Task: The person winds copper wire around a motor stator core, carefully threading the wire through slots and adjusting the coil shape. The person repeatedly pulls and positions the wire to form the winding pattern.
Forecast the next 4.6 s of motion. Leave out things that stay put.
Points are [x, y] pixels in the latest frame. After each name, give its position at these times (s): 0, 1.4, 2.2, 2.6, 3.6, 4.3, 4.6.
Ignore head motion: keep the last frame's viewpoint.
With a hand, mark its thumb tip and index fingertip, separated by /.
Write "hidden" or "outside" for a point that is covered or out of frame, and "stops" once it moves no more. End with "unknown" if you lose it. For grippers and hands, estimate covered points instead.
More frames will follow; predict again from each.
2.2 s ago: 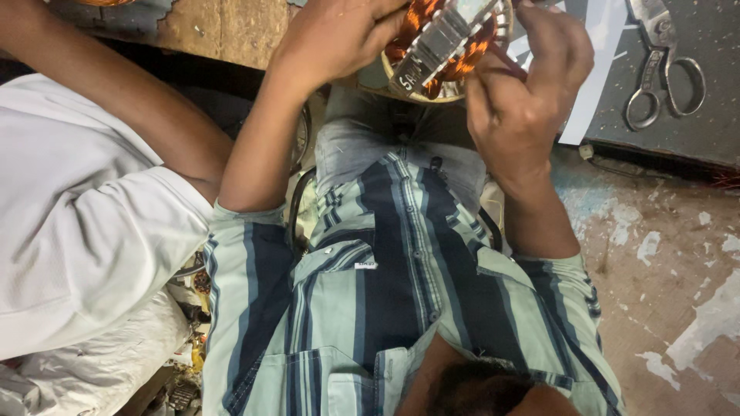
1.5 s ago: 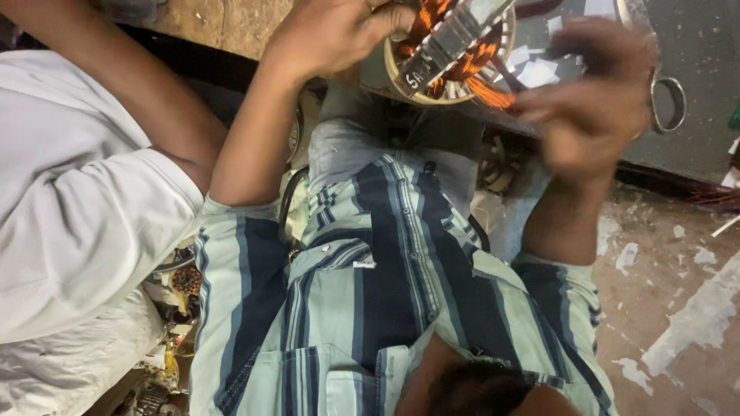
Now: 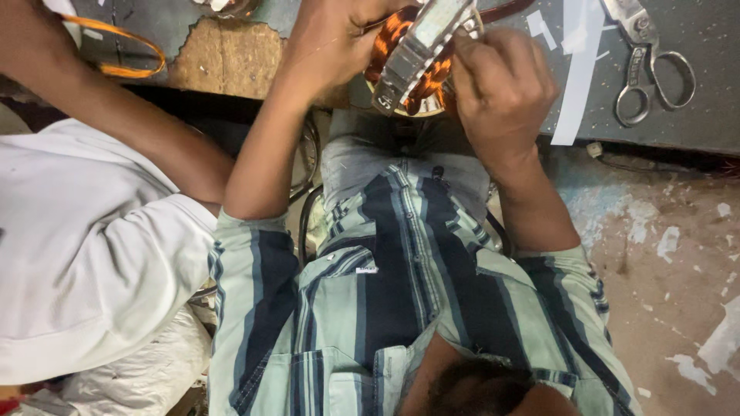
stator core with copper windings: [421, 49] [447, 34] [447, 34] [447, 34] [431, 24] [433, 23] [436, 16]
round beige slotted base: [421, 72] [421, 72] [421, 72] [421, 72] [421, 72] [424, 41] [433, 41]
small white insulation paper piece: hidden [517, 75] [447, 161] hidden hidden hidden hidden
left hand: [389, 32]/[405, 15] [344, 76]/[342, 71] [436, 164]/[445, 149] [364, 63]/[342, 86] [409, 9]/outside [415, 80]/[405, 50] [399, 83]/[387, 28]
right hand: [462, 53]/[464, 46] [479, 118]/[481, 84] [455, 170]/[465, 156] [515, 104]/[520, 104] [483, 38]/[485, 28] [490, 79]/[486, 64] [491, 90]/[484, 73]

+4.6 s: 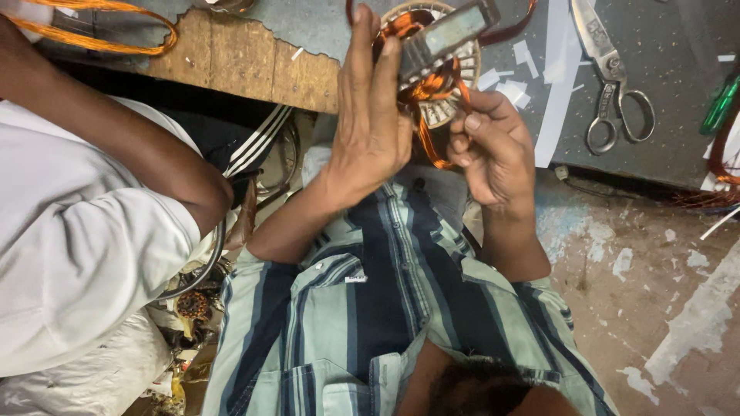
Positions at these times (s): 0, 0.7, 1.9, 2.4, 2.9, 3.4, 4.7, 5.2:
stator core with copper windings: [437, 49] [420, 56] [435, 58] [444, 61] [434, 63] [427, 59] [457, 51] [447, 52]
left hand: [388, 102]/[385, 50] [426, 97]/[389, 72] [442, 163]/[448, 156] [443, 166]/[448, 160] [450, 170]/[441, 163] [439, 202]/[467, 184] [421, 110]/[438, 39] [402, 56]/[416, 41]
right hand: [475, 119]/[470, 102] [471, 115]/[468, 125] [529, 152]/[523, 150] [541, 141]/[544, 141] [492, 163]/[488, 161] [445, 158]/[469, 113] [455, 111]/[452, 91] [447, 100]/[452, 82]

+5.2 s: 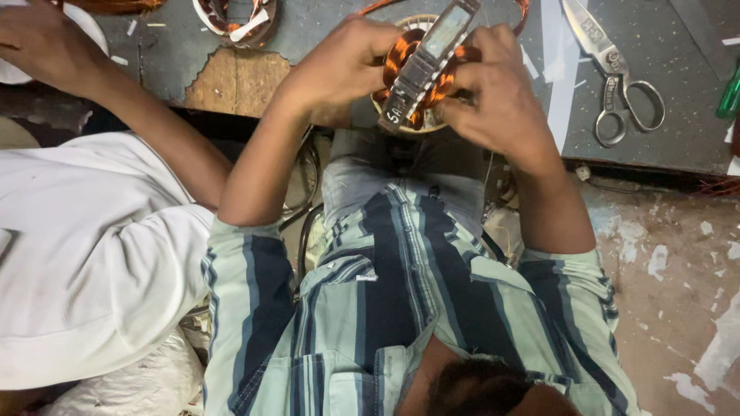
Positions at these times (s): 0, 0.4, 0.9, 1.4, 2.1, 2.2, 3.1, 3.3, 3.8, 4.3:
small white insulation paper piece: hidden hidden hidden hidden [514, 102] [514, 102] [489, 125] [474, 126] hidden hidden
left hand: [397, 73]/[408, 59] [386, 61]/[402, 37] [380, 72]/[399, 52] [385, 75]/[397, 56] [372, 73]/[389, 62] [377, 74]/[394, 62] [376, 74]/[372, 67] [380, 74]/[374, 68] [384, 76]/[386, 64] [378, 71]/[382, 59]
right hand: [443, 107]/[446, 91] [440, 109]/[449, 95] [439, 110]/[450, 97] [440, 106]/[450, 105] [487, 134]/[498, 111] [475, 142]/[501, 114] [484, 135]/[491, 118] [474, 131]/[474, 121] [442, 106]/[444, 100] [433, 104]/[438, 96]

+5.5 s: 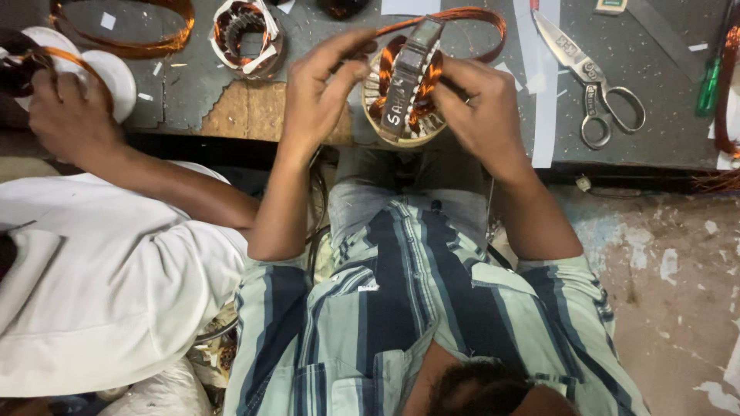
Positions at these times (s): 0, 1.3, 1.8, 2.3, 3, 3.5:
stator core with copper windings: [409, 79] [407, 61] [416, 58] [417, 62] [412, 73] [412, 73]
small white insulation paper piece: [506, 74] [506, 74] [506, 74] [506, 74] [506, 74] [442, 177]
left hand: [370, 76]/[370, 26] [377, 64]/[383, 54] [379, 76]/[389, 50] [370, 77]/[381, 59] [340, 84]/[342, 63] [427, 192]/[429, 170]
right hand: [437, 83]/[429, 59] [436, 79]/[439, 58] [437, 76]/[442, 67] [430, 82]/[437, 78] [504, 85]/[503, 81] [453, 179]/[457, 174]

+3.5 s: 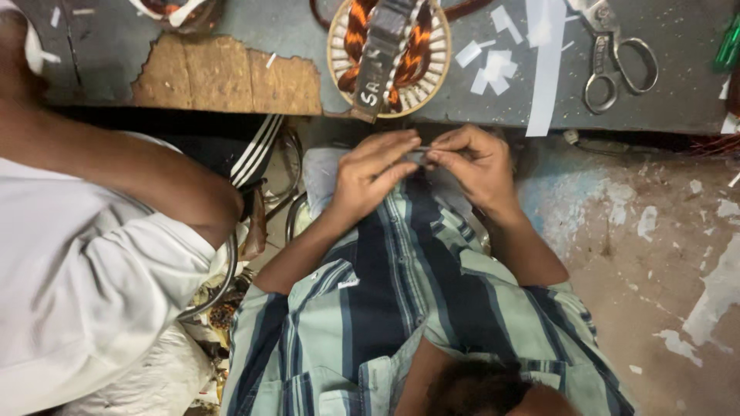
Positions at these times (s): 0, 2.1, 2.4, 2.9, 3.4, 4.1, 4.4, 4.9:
stator core with copper windings: [384, 52] hidden [375, 31] [402, 18] [416, 32] [405, 35] [412, 43] [401, 47]
round beige slotted base: [388, 55] [388, 55] [388, 55] [388, 55] [388, 55] [406, 56] [410, 61] [414, 60]
thin copper wire strand: hidden hidden hidden hidden hidden hidden [664, 205] [571, 161]

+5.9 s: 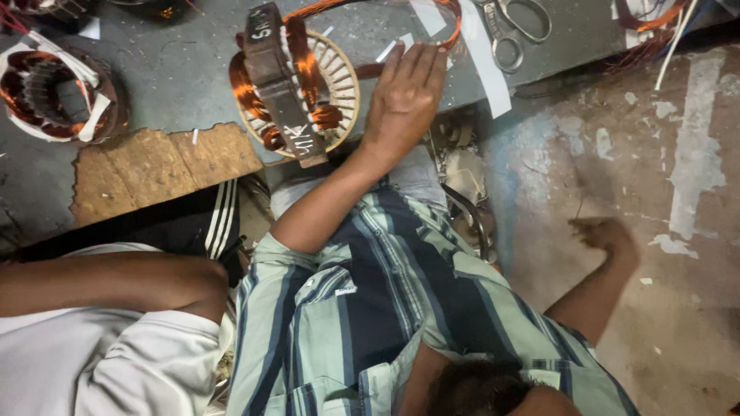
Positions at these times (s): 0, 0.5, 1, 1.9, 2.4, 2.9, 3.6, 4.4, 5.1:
stator core with copper windings: [283, 83] [283, 83] [278, 53] [257, 76] [257, 85] [270, 87] [276, 69] [274, 64] [242, 78]
round beige slotted base: [299, 92] [299, 92] [299, 92] [299, 92] [299, 92] [299, 92] [299, 92] [299, 92] [266, 88]
large copper wire loop: [391, 35] [366, 20] stops
thin copper wire strand: [578, 208] [459, 143] hidden hidden hidden hidden hidden hidden hidden
left hand: [427, 84]/[436, 53] [413, 171]/[430, 151] [240, 130]/[219, 98] [283, 165]/[242, 113] [286, 159]/[250, 139] [216, 141]/[200, 86] [241, 142]/[215, 112] [252, 153]/[224, 128] [253, 160]/[165, 109]
right hand: [571, 235]/[566, 227] [477, 139]/[472, 127] [314, 100]/[303, 81] [299, 173]/[303, 97] [299, 182]/[321, 131] [308, 114]/[307, 77] [329, 97]/[324, 78] [302, 117]/[309, 108] [296, 103]/[299, 61]

